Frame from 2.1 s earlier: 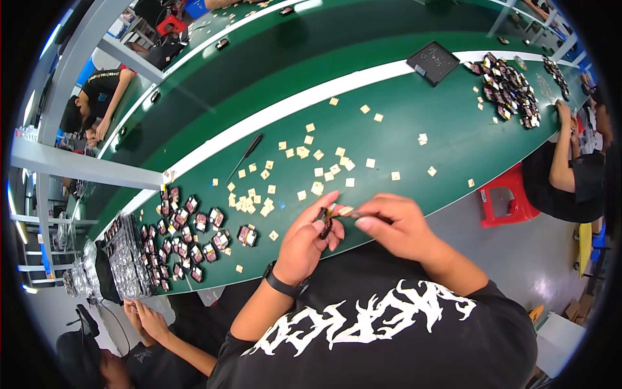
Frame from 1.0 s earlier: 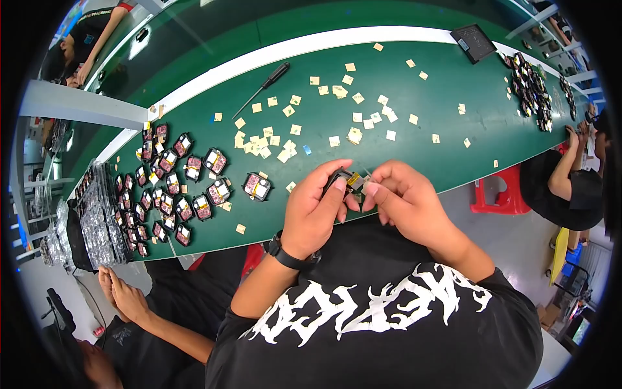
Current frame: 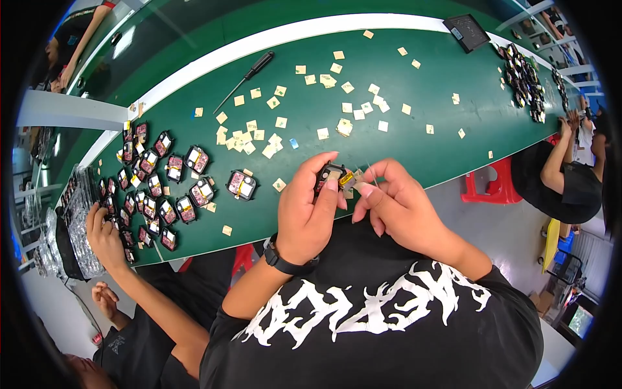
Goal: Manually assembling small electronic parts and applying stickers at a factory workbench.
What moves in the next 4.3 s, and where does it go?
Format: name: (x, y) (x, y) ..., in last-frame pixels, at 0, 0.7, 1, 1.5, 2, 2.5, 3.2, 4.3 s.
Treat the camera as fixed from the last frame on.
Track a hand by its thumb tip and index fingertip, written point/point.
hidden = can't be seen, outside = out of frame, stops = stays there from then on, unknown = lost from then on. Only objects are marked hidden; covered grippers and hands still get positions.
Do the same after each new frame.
thin metal tweezers: (377, 191) (376, 207) (375, 197) (378, 191) (380, 185) (382, 182) (381, 177) hidden
left hand: (330, 182)/(334, 156) (334, 184)/(333, 164) (334, 183)/(334, 163) (333, 181)/(336, 163) (337, 186)/(340, 165) (339, 190)/(342, 166) (341, 188)/(344, 169) (325, 182)/(332, 159)
right hand: (366, 187)/(362, 189) (350, 197)/(367, 197) (350, 194)/(368, 195) (360, 193)/(371, 183) (368, 195)/(360, 174) (365, 190)/(363, 180) (360, 184)/(358, 180) (399, 136)/(388, 139)

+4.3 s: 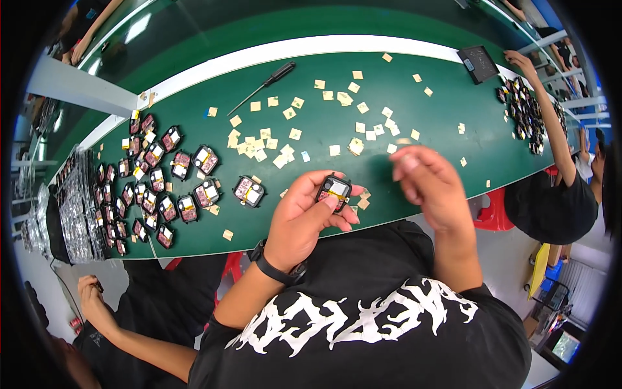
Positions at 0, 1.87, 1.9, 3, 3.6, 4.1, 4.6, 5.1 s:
black electronic module with pink circuit board: (333, 193) (329, 207) (322, 206) hidden hidden hidden hidden hidden
black electronic module with pink circuit board: hidden hidden hidden (452, 134) (334, 181) (313, 163) (318, 164) (324, 166)
left hand: (333, 196)/(341, 174) (317, 231)/(323, 179) (313, 230)/(317, 179) (121, 196)/(116, 198) (329, 179)/(348, 161) (316, 172)/(319, 143) (316, 175)/(317, 144) (322, 176)/(325, 147)
right hand: (407, 158)/(396, 160) (500, 91)/(502, 86) (500, 91)/(503, 87) (455, 147)/(454, 137) (369, 198)/(370, 186) (340, 185)/(341, 180) (332, 174)/(343, 174) (344, 174)/(345, 144)

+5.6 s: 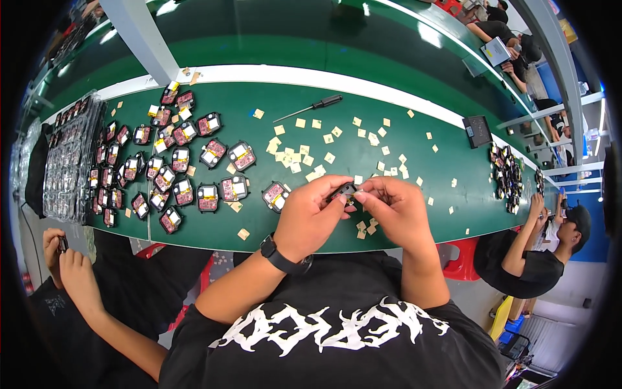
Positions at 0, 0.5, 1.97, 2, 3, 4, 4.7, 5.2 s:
black electronic module with pink circuit board: (343, 193) (342, 193) (328, 192) (328, 190) (356, 194) (163, 172) hidden hidden
black electronic module with pink circuit board: hidden hidden hidden hidden hidden hidden (454, 218) (421, 268)
left hand: (343, 197)/(353, 180) (343, 198)/(353, 183) (335, 201)/(340, 179) (333, 201)/(337, 177) (360, 213)/(354, 167) (169, 179)/(170, 167) (167, 189)/(158, 169) (298, 159)/(323, 128)
right hand: (360, 197)/(360, 192) (355, 201)/(354, 194) (341, 192)/(349, 197) (344, 190)/(349, 195) (497, 183)/(500, 179) (491, 188)/(495, 184) (453, 232)/(462, 226) (419, 284)/(430, 278)

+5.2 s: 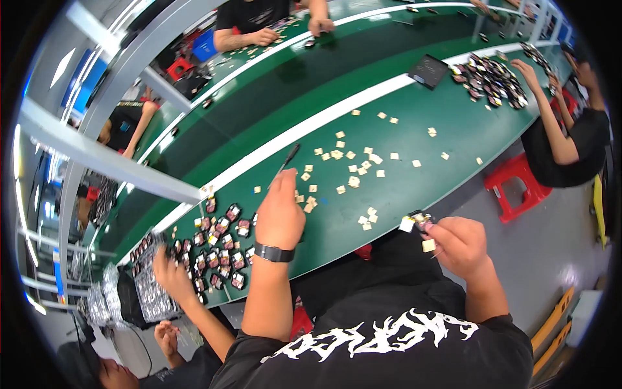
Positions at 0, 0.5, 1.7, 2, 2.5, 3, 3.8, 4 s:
black electronic module with pink circuit board: (422, 223) (399, 232) (395, 176) (394, 175) (394, 169) (396, 176) (399, 174) (401, 170)
thin metal tweezers: hidden (429, 256) (421, 195) (419, 184) (418, 179) (417, 172) hidden hidden
left hand: (290, 201)/(292, 173) (393, 210)/(409, 217) (397, 182)/(391, 166) (395, 180)/(391, 166) (392, 172)/(392, 161) (395, 181)/(397, 166) (388, 162)/(411, 166) (398, 170)/(406, 162)
right hand: (434, 237)/(431, 227) (420, 245)/(414, 237) (408, 181)/(411, 182) (406, 178)/(411, 179) (407, 178)/(413, 177) (403, 175)/(403, 163) (402, 177)/(404, 174) (413, 166)/(416, 165)

